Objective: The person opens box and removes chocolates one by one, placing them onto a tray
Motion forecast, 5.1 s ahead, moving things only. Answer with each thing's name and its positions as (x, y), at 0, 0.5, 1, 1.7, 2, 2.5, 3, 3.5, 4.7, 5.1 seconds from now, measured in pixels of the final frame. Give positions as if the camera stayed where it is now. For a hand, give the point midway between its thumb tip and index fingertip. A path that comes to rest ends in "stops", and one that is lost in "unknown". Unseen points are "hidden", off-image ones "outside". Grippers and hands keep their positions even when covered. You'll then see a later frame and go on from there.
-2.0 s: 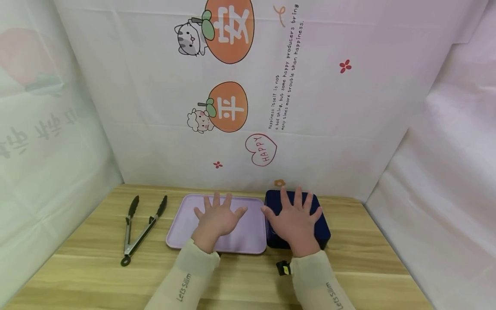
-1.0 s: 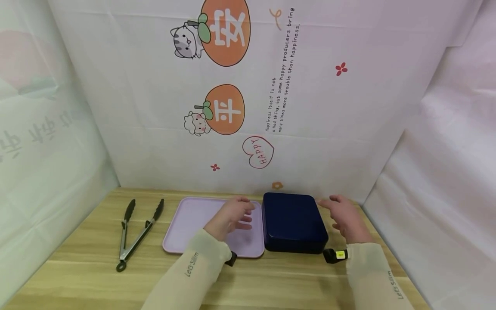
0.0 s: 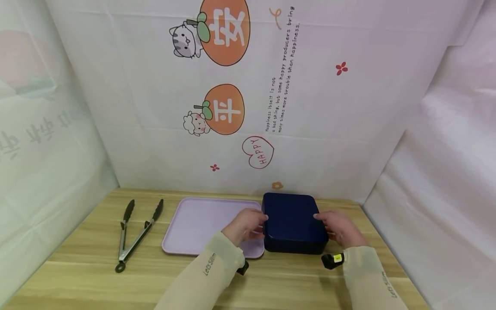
dark blue box lid: (294, 219) (293, 218) (293, 217) (293, 218) (293, 218) (293, 217) (293, 216) (295, 216) (297, 221) (299, 228)

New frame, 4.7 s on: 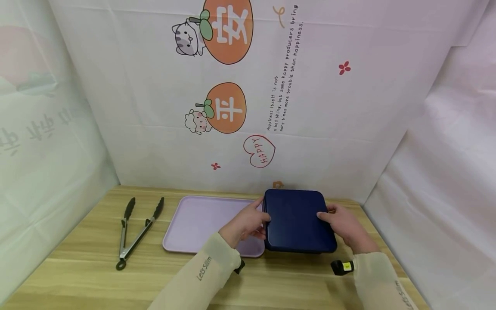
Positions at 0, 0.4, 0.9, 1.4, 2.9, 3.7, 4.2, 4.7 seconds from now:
dark blue box lid: (298, 220) (301, 227) (302, 234) (308, 248) (304, 281) stops
left hand: (272, 207) (272, 213) (274, 217) (277, 228) (276, 273) (280, 281) (273, 252) (274, 245)
right hand: (325, 211) (328, 214) (329, 221) (334, 230) (332, 268) (329, 269) (332, 249) (325, 248)

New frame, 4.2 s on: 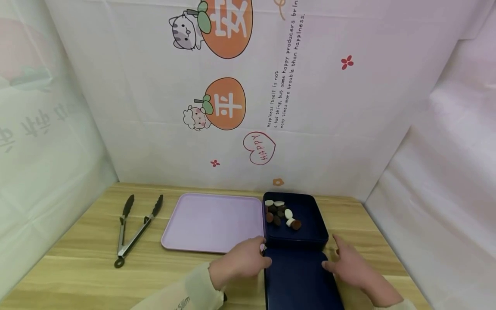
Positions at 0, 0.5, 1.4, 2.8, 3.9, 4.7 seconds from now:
right hand: (332, 248) (326, 247) (327, 247) (325, 222) (331, 228) (331, 228)

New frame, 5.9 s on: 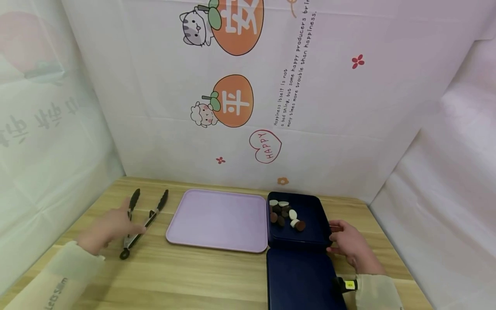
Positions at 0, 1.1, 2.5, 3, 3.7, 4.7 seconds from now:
metal tongs with black tips: (140, 224) (140, 224) (132, 218) (134, 214) (139, 211) (168, 205)
left hand: (142, 213) (140, 227) (129, 214) (135, 212) (142, 211) (175, 204)

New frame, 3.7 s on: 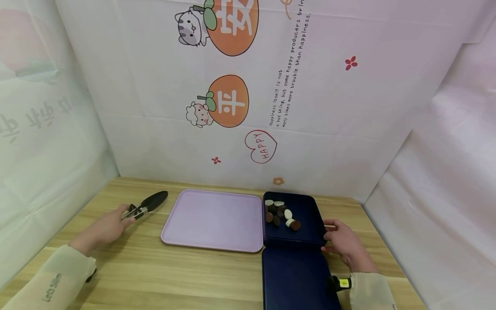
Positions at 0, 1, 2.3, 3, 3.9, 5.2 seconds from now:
metal tongs with black tips: (134, 212) (163, 205) (247, 207) (271, 213) (275, 214) (264, 207)
brown chocolate piece: (295, 226) (295, 226) (295, 226) (295, 226) (297, 224) (296, 201)
left hand: (136, 211) (170, 204) (254, 208) (274, 220) (279, 221) (269, 205)

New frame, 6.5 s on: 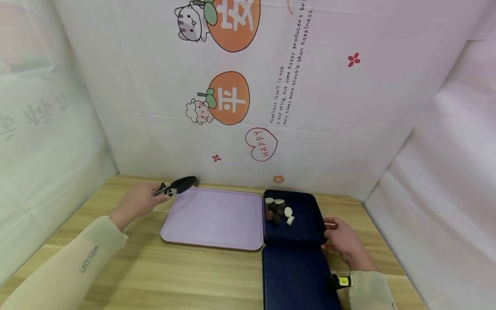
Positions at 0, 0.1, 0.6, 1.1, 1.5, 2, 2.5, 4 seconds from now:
metal tongs with black tips: (164, 190) (160, 194) (169, 189) (182, 186) (183, 187) (181, 185) (172, 185) (162, 196)
brown chocolate piece: (196, 182) (201, 183) (201, 183) (201, 183) (201, 183) (200, 181) (193, 180) (186, 191)
left hand: (170, 198) (167, 200) (176, 192) (185, 193) (189, 197) (186, 192) (176, 193) (168, 204)

